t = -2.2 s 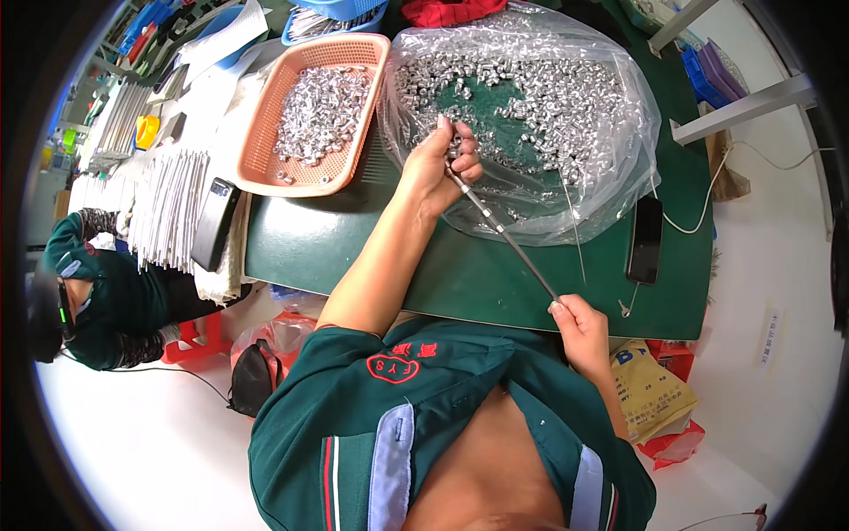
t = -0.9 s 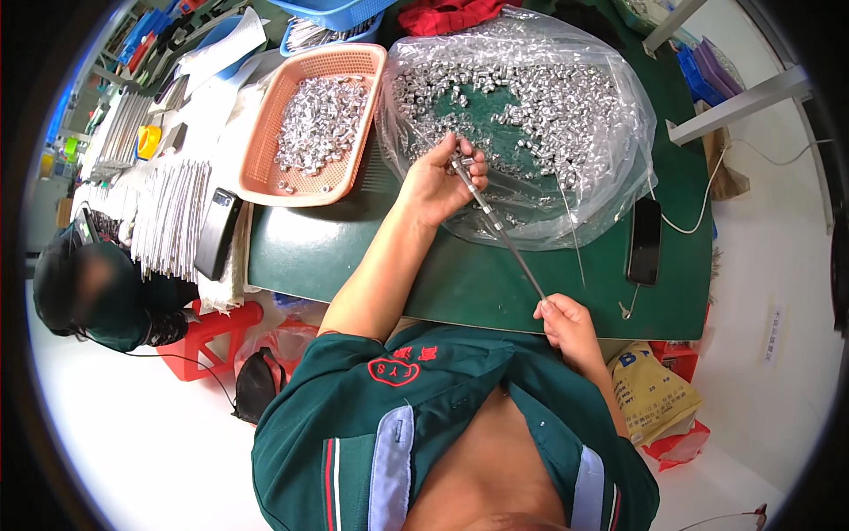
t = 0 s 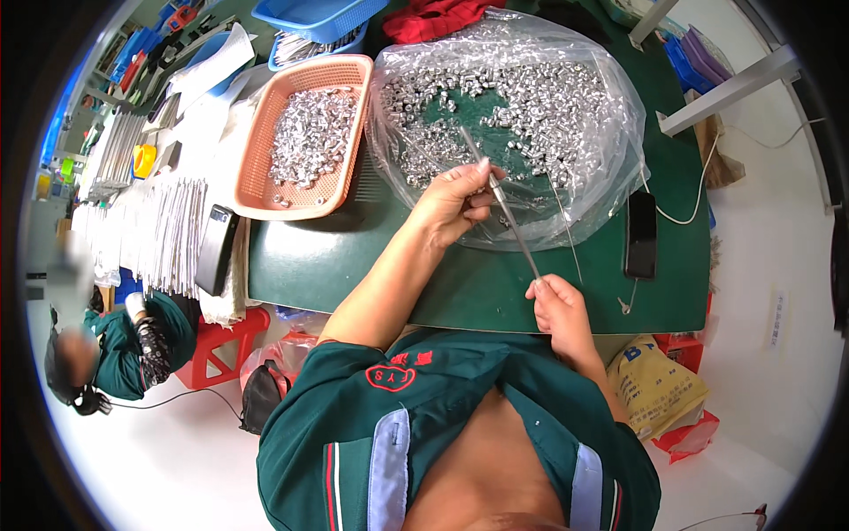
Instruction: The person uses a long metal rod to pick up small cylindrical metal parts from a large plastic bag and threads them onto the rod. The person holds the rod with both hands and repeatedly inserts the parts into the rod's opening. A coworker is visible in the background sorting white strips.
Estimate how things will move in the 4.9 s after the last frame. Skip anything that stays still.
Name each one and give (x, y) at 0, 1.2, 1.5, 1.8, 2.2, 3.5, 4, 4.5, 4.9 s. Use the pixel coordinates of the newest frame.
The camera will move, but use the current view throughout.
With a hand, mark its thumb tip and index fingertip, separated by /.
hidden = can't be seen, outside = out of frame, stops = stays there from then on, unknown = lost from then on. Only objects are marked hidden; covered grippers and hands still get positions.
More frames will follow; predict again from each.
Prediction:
long metal rod: (503, 210) (518, 231) (531, 233) (547, 235) (551, 250) (538, 248) (531, 254) (527, 254) (521, 255)
handful of small metal parts: (474, 198) (450, 175) (454, 184) (460, 193) (461, 213) (459, 209) (452, 207) stops
left hand: (476, 157)/(490, 171) (451, 153)/(467, 146) (460, 158)/(476, 155) (469, 168)/(487, 167) (476, 189)/(495, 200) (458, 171)/(488, 181) (453, 173)/(476, 170) (463, 184)/(470, 165) (460, 185)/(465, 168)
right hand: (540, 283)/(533, 299) (566, 302)/(561, 314) (589, 294)/(587, 299) (614, 288)/(618, 288) (626, 289)/(628, 287) (592, 311)/(588, 316) (584, 316)/(586, 319) (581, 316)/(583, 318) (576, 317)/(577, 319)

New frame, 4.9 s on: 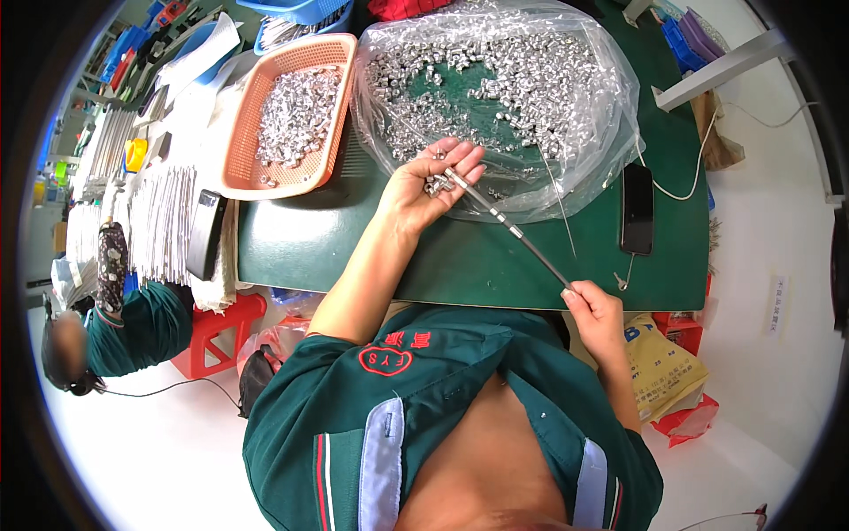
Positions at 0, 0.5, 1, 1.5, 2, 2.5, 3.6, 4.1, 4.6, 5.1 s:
long metal rod: (512, 228) (509, 220) (507, 220) (509, 220) (514, 203) (522, 210) (506, 216) (507, 218) (504, 217) (500, 206)
handful of small metal parts: (438, 183) (444, 180) (449, 179) (453, 183) (447, 177) (441, 160) (442, 168) (447, 175) (446, 174) (464, 184)
left hand: (446, 157)/(451, 140) (436, 144)/(465, 138) (442, 144)/(461, 134) (447, 145)/(471, 140) (427, 146)/(459, 150) (433, 141)/(449, 131) (433, 142)/(456, 136) (442, 145)/(463, 138) (439, 141)/(462, 140) (441, 146)/(481, 151)
right hand: (570, 292)/(572, 295) (562, 290)/(562, 293) (559, 292)/(561, 293) (556, 289)/(557, 292) (557, 278)/(552, 283) (563, 291)/(559, 295) (557, 292)/(553, 298) (556, 289)/(554, 295) (555, 288)/(554, 291) (545, 282)/(541, 289)

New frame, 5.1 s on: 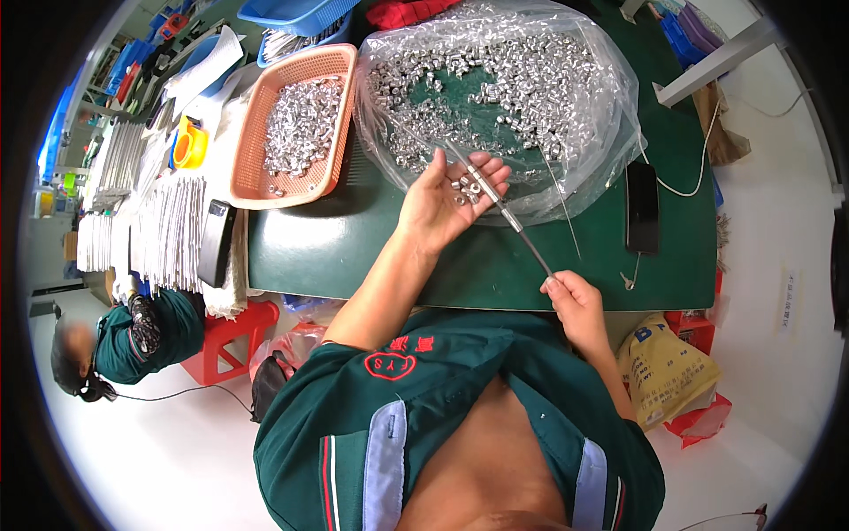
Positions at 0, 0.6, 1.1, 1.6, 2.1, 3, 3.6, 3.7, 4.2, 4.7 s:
long metal rod: (504, 210) (508, 230) (507, 223) (506, 217) (511, 222) (506, 230) (505, 228) (511, 227) (508, 233) (511, 234)
handful of small metal parts: (467, 189) (434, 173) (444, 179) (442, 174) (455, 183) (431, 165) (430, 176) (432, 179) (437, 184) (439, 182)
left hand: (443, 152)/(483, 156) (436, 153)/(446, 128) (444, 152)/(455, 134) (422, 136)/(468, 134) (453, 145)/(481, 141) (442, 157)/(446, 118) (430, 142)/(460, 122) (436, 146)/(465, 125) (451, 154)/(473, 131) (448, 152)/(471, 129)
right hand: (551, 285)/(547, 292) (565, 300)/(563, 306) (560, 292)/(559, 296) (558, 291)/(556, 299) (559, 290)/(557, 297) (559, 302)/(557, 308) (561, 303)/(559, 307) (564, 301)/(562, 306) stops

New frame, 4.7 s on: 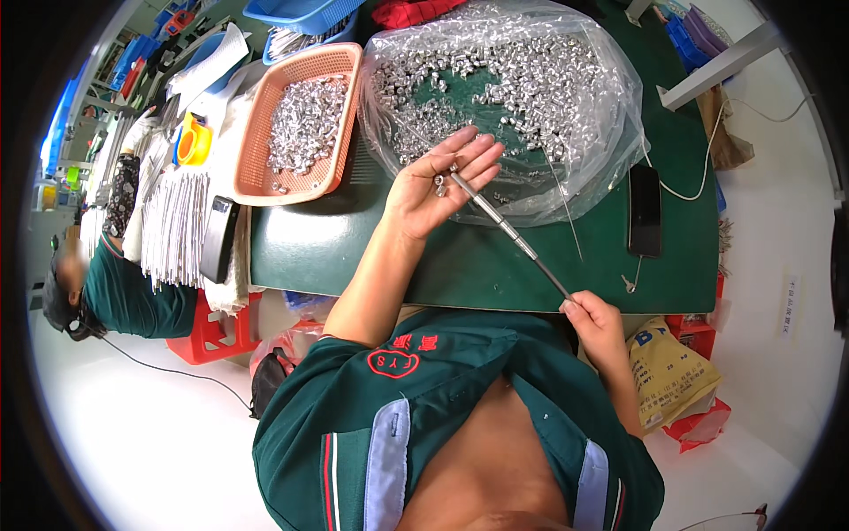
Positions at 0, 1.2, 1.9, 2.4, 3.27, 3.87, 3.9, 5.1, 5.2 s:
long metal rod: (513, 235) (512, 235) (518, 215) (513, 223) (508, 226) (505, 227) (507, 228) (494, 228) (492, 227)
handful of small metal parts: (442, 182) (441, 188) (423, 152) (442, 162) (451, 170) (454, 179) (456, 182) hidden hidden
left hand: (451, 152)/(474, 130) (451, 147)/(480, 140) (400, 112)/(443, 108) (429, 139)/(457, 135) (446, 152)/(463, 134) (451, 154)/(470, 151) (454, 155)/(473, 153) (437, 147)/(428, 111) (438, 149)/(426, 106)

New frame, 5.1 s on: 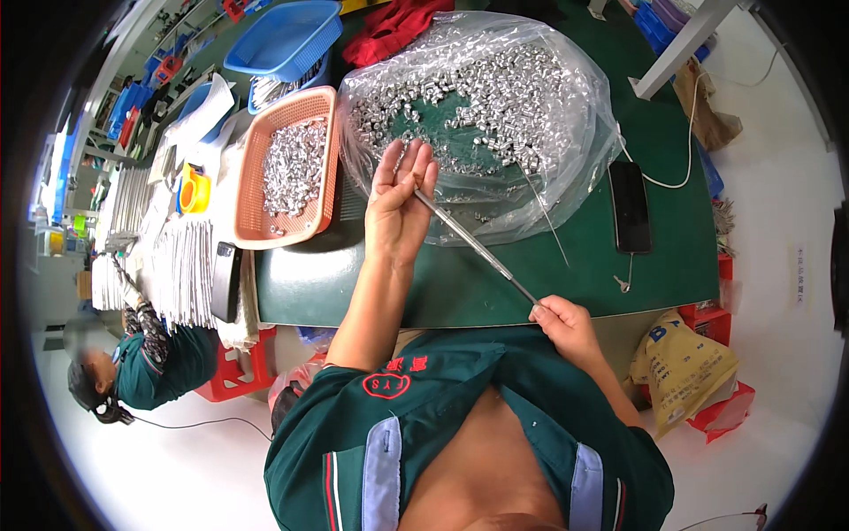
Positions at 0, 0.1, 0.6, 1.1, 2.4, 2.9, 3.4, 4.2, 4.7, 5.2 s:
long metal rod: (479, 247) (477, 246) (501, 228) (523, 207) (541, 199) (544, 200) (545, 207) (472, 236) (480, 229) (478, 229)
handful of small metal parts: hidden hidden hidden hidden hidden (446, 107) (425, 117) (406, 207) (409, 201) (428, 210)
left hand: (410, 178)/(399, 145) (412, 180)/(395, 141) (435, 155)/(451, 159) (513, 183)/(529, 184) (466, 116)/(460, 110) (454, 91)/(453, 100) (416, 100)/(430, 104) (400, 180)/(421, 178) (406, 174)/(425, 172) (426, 178)/(447, 180)
right hand: (537, 309)/(533, 317) (537, 307)/(533, 316) (548, 300)/(543, 309) (563, 285)/(559, 298) (576, 280)/(571, 290) (575, 276)/(570, 288) (573, 277)/(568, 288) (525, 304)/(521, 317) (529, 303)/(526, 313) (526, 301)/(521, 317)

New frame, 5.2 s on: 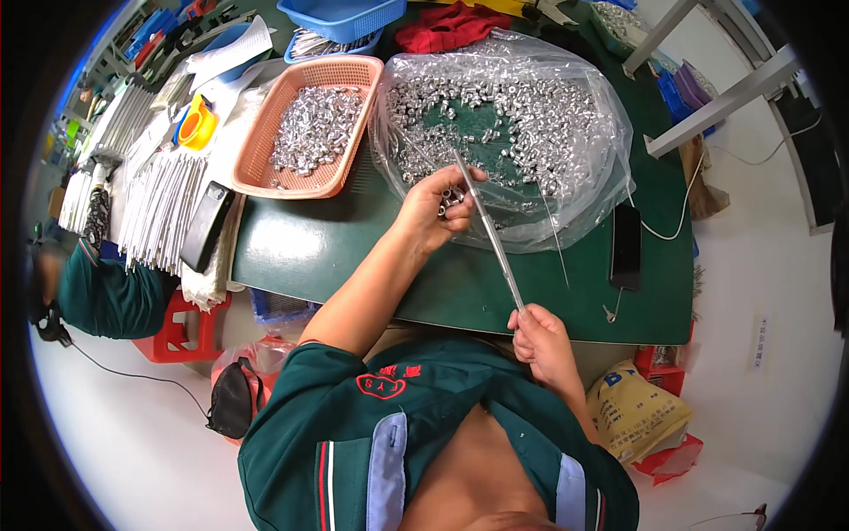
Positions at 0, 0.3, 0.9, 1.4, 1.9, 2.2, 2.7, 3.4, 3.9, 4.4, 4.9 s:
long metal rod: (492, 232) (500, 232) (496, 246) (489, 246) (497, 247) (494, 241) (500, 244) (490, 242) (484, 237) (492, 225) (517, 218)
handful of small metal parts: (450, 202) (437, 178) (433, 184) (437, 189) (446, 196) (450, 196) (448, 197) (448, 193) (442, 190) (464, 211) (449, 174)
left hand: (457, 170)/(476, 178) (429, 149)/(452, 155) (436, 157)/(455, 154) (438, 158)/(461, 155) (449, 164)/(471, 164) (443, 160)/(470, 159) (448, 165)/(467, 170) (440, 155)/(458, 162) (437, 151)/(453, 163) (464, 166)/(490, 181) (437, 148)/(466, 152)
right hand: (525, 312)/(516, 327) (531, 313)/(524, 326) (535, 322)/(529, 332) (534, 320)/(527, 329) (540, 316)/(540, 319) (534, 316)/(530, 323) (544, 314)/(542, 318) (528, 315)/(522, 329) (528, 309)/(522, 324) unknown

